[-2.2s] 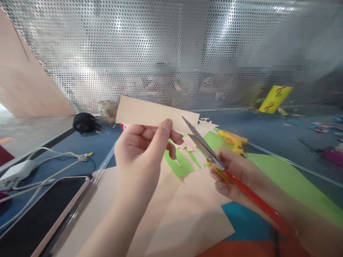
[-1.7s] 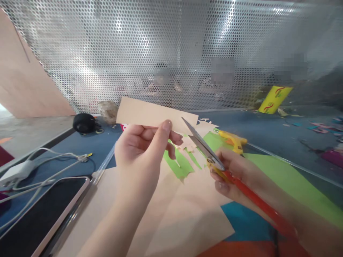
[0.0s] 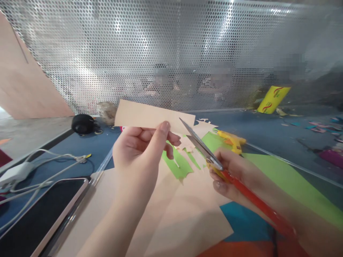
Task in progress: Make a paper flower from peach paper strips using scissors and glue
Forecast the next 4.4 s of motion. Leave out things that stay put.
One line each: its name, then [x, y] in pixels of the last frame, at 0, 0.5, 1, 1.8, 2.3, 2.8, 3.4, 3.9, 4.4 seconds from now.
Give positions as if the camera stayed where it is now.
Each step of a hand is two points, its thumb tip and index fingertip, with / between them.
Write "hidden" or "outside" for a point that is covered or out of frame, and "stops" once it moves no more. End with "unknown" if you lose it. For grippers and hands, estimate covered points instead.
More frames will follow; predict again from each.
peach paper strip: [154, 119] [155, 119] [155, 118] [159, 117] [140, 111] [159, 117] [158, 115] [159, 116] [159, 119]
red and yellow scissors: [219, 169] [219, 168] [219, 168] [216, 164] [216, 166] [221, 182] stops
left hand: [172, 122]/[166, 134] [169, 122]/[167, 134] [170, 122]/[166, 134] [175, 125]/[175, 134] [143, 122]/[156, 117] [157, 124]/[162, 144] [156, 127]/[160, 145] stops
right hand: [208, 180]/[219, 175] [208, 178]/[221, 174] [206, 178]/[220, 176] [203, 176]/[225, 174] [206, 172]/[214, 172] [215, 210]/[224, 188] [218, 209]/[222, 192] [216, 212]/[223, 192] [213, 211]/[219, 191]

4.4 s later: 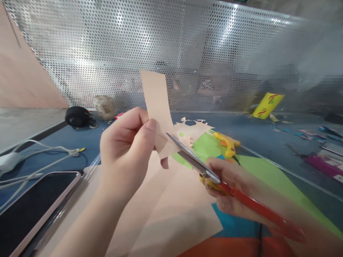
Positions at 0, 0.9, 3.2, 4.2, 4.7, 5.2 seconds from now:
peach paper strip: [159, 114] [161, 114] [151, 101] [160, 121] [158, 120] [151, 116]
red and yellow scissors: [216, 181] [215, 181] [203, 170] [212, 165] [209, 163] [206, 162]
left hand: [154, 123]/[158, 142] [156, 123]/[158, 141] [156, 113]/[157, 129] [178, 132]/[177, 140] [179, 132]/[177, 140] [166, 127]/[167, 135]
right hand: [206, 206]/[212, 188] [208, 201]/[209, 188] [193, 181]/[201, 179] [204, 176]/[217, 176] unknown

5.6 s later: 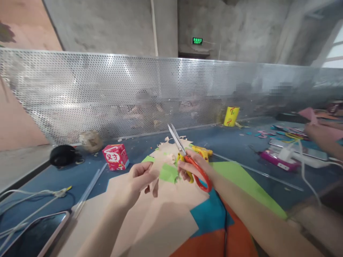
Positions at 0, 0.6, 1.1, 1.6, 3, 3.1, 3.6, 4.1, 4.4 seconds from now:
peach paper strip: [157, 166] [168, 168] [152, 153] [152, 155] [152, 157] [152, 156] [150, 164] [151, 164] [158, 170]
red and yellow scissors: hidden hidden [159, 177] [154, 179] [156, 178] [157, 178] [189, 155] [175, 171] [187, 162]
left hand: [158, 174]/[152, 183] [167, 170]/[168, 163] [148, 155]/[148, 153] [150, 157]/[150, 155] [152, 158]/[151, 158] [151, 158]/[150, 158] [154, 159]/[149, 163] [154, 158]/[152, 160] [157, 169]/[157, 170]
right hand: [175, 165]/[183, 162] [176, 171]/[183, 162] [175, 177]/[182, 168] [175, 177]/[183, 168] [174, 175]/[186, 171] [174, 173]/[186, 170] [188, 156]/[197, 152] [178, 173]/[185, 167] [187, 164]/[193, 158]

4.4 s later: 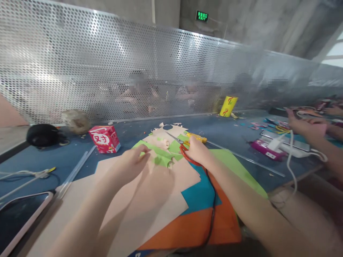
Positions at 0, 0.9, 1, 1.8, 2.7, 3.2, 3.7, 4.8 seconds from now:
peach paper strip: [151, 154] [141, 151] [140, 151] [128, 138] [144, 143] [143, 142] [143, 145] [135, 141]
red and yellow scissors: [182, 144] [184, 160] stops
peach paper flower: [163, 143] [157, 149] [156, 150] [135, 126] [152, 131] [151, 129] [151, 131] [147, 134]
left hand: [149, 153]/[149, 154] [139, 152]/[141, 153] [138, 151]/[140, 152] [140, 146]/[141, 144] [147, 146]/[147, 143] [146, 145]/[145, 144] [146, 146]/[144, 145] [145, 143]/[144, 138]
right hand: [181, 150]/[187, 144] [158, 137]/[159, 132] [158, 137]/[158, 133] [153, 116]/[155, 110] [155, 133]/[157, 131] [155, 132]/[157, 131] [154, 134]/[158, 131] [149, 141]/[155, 135]

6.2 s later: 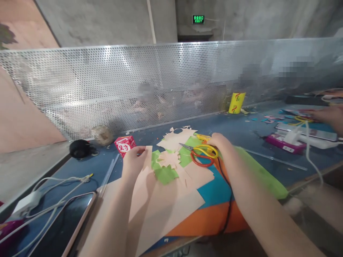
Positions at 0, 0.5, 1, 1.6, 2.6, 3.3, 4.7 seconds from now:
peach paper strip: [147, 156] [144, 149] [139, 147] [155, 152] [162, 158] [145, 155] [164, 159]
yellow hot glue gun: [206, 140] [199, 129] [153, 110] [164, 131] [165, 137] [169, 135] [169, 136]
left hand: [148, 150]/[149, 149] [145, 144]/[143, 140] [139, 141]/[137, 140] [155, 143]/[159, 143] [164, 147]/[166, 148] [147, 139]/[155, 143] [168, 148]/[170, 147]
right hand: [205, 143]/[207, 141] [202, 132]/[202, 132] [176, 138]/[173, 138] [178, 142]/[175, 149] [177, 148]/[171, 157] [178, 146]/[173, 156] [176, 149]/[176, 156]

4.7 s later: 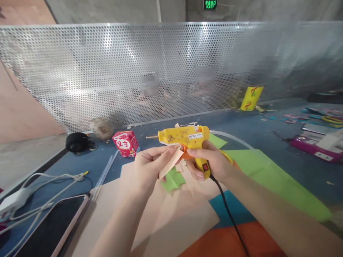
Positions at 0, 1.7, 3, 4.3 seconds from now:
peach paper strip: [171, 163] hidden [150, 139] [158, 139]
yellow hot glue gun: [186, 137] [231, 104] [202, 126] [195, 136]
left hand: [176, 149]/[178, 148] [196, 119]/[194, 119] [152, 137]/[157, 135] [160, 140]/[165, 149]
right hand: [188, 152]/[187, 161] [223, 114]/[221, 117] [192, 137]/[193, 140] [189, 148]/[192, 152]

